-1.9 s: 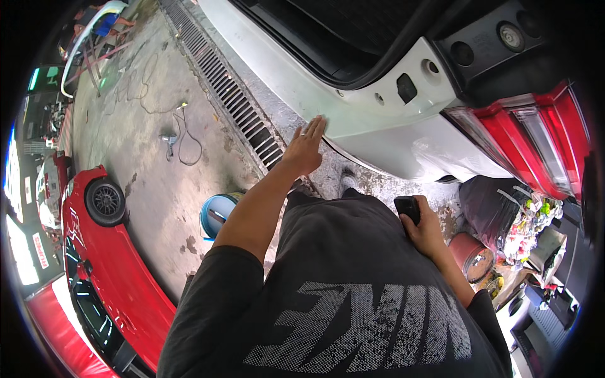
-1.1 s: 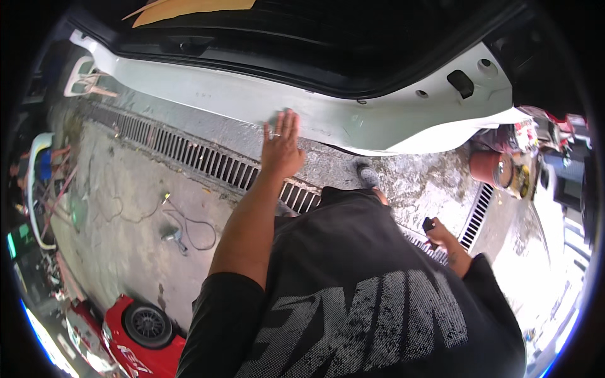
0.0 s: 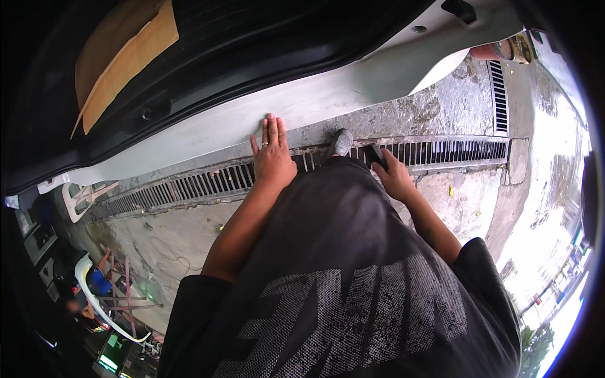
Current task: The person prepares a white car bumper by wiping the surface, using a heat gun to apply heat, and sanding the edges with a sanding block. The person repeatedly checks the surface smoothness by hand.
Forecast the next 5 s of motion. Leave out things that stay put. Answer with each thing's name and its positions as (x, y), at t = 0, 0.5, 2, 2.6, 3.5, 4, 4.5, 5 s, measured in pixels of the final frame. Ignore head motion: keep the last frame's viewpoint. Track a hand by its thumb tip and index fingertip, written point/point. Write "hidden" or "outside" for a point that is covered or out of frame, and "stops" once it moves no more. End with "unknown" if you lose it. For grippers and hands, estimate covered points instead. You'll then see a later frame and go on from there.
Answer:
black sanding block: (375, 156) (293, 122) hidden (296, 303) (336, 305) (321, 294) (286, 305) (273, 335)
left hand: (287, 157)/(278, 119) (256, 145)/(260, 137) (329, 139)/(346, 107) (232, 186)/(235, 155) (227, 290)/(221, 278) (182, 270)/(165, 255) (121, 184)/(103, 170) (122, 172)/(103, 165)
right hand: (374, 164)/(378, 154) (308, 127)/(300, 119) (268, 300)/(274, 303) (291, 301)/(297, 304) (331, 305)/(340, 306) (316, 294)/(325, 294) (282, 306)/(292, 310) (270, 332)/(277, 336)

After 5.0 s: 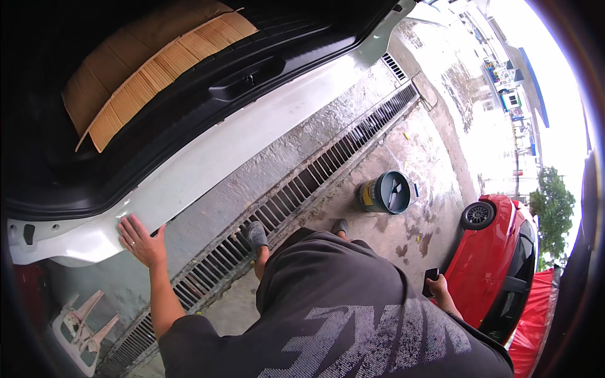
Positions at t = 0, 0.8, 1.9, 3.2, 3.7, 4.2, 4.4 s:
black sanding block: (431, 280) (396, 294) hidden hidden hidden hidden hidden
gray corded heat gun: hidden hidden (384, 291) (334, 315) (400, 298) (437, 231) (446, 231)
left hand: (159, 226)/(129, 214) (158, 225)/(132, 212) (340, 234)/(327, 217) (314, 210)/(314, 201) (268, 301)/(257, 289) (269, 302)/(258, 293) (256, 299)/(246, 292)
right hand: (427, 280)/(433, 278) (395, 291)/(399, 294) (392, 231)/(391, 231) (331, 308)/(326, 313) (387, 304)/(386, 302) (409, 237)/(402, 240) (414, 232)/(405, 234)

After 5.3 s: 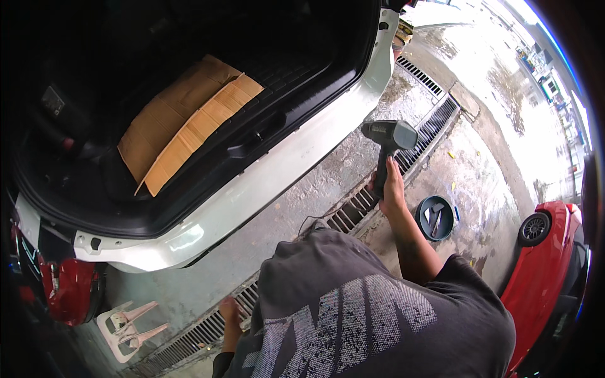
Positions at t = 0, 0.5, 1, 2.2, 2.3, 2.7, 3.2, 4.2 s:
gray corded heat gun: (389, 138) (367, 119) (365, 121) (364, 115) (364, 115) (365, 111) stops
left hand: (229, 295)/(230, 296) (171, 183)/(167, 186) (179, 173)/(171, 178) stops
right hand: (391, 159)/(383, 165) (367, 158)/(370, 153) (365, 153)/(368, 152) (363, 146)/(366, 146) (362, 146)/(366, 146) (363, 141)/(367, 141) stops

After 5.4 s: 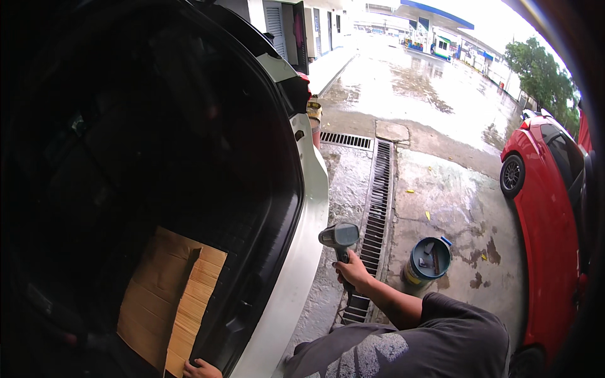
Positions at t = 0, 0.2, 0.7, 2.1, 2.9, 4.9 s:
gray corded heat gun: (339, 238) (342, 234) (341, 228) hidden (331, 240) (321, 237)
left hand: (195, 358)/(190, 364) (195, 361)/(185, 363) (199, 361)/(187, 361) (202, 356)/(192, 359) (197, 360)/(186, 360) (407, 352)/(404, 358)
right hand: (336, 264)/(340, 258) (338, 260)/(340, 255) (333, 251)/(335, 249) (279, 258)/(284, 259) (335, 263)/(339, 262) (353, 254)/(352, 254)

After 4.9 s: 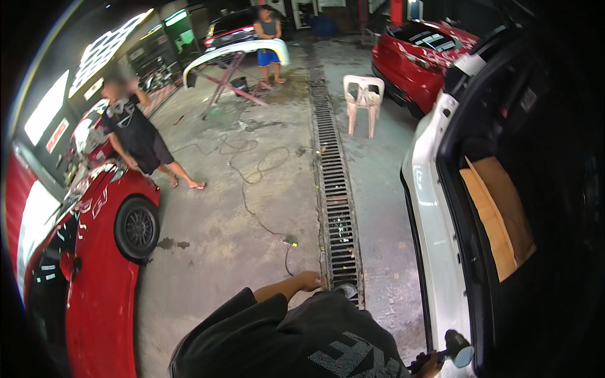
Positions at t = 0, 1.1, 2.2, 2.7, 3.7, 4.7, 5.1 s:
gray corded heat gun: (457, 350) (452, 377) (456, 365) (456, 361) (454, 359) (450, 371) outside
left hand: (322, 285)/(320, 280) (315, 273)/(313, 273) (325, 268)/(323, 268) (326, 263)/(326, 263) (330, 260)/(328, 262) (348, 260)/(347, 261) (345, 261)/(344, 262)
right hand: (419, 356)/(416, 358) (429, 376)/outside (433, 368)/(434, 370) (433, 363)/(433, 367) (431, 358)/(433, 362) (430, 362)/(430, 366) (431, 369)/(427, 376)

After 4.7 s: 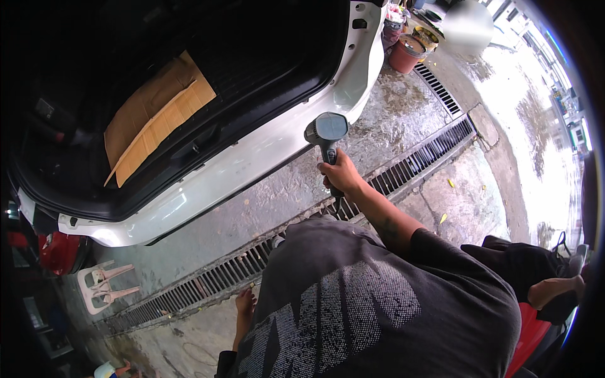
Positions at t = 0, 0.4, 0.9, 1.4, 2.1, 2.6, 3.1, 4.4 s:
gray corded heat gun: (326, 132) (339, 127) (322, 136) (305, 144) (342, 125) (335, 129) (337, 139) (360, 118)
left hand: (250, 288)/(251, 286) (252, 289)/(253, 288) (254, 243)/(254, 243) (257, 222)/(258, 224) (247, 286)/(246, 283) (246, 287)/(249, 287) (241, 285)/(242, 285) (247, 286)/(248, 286)
right hand: (320, 166)/(326, 160) (329, 160)/(339, 158) (314, 167)/(323, 163) (298, 172)/(309, 173) (335, 156)/(340, 153) (331, 160)/(335, 158) (336, 162)/(336, 165) (365, 134)/(359, 145)

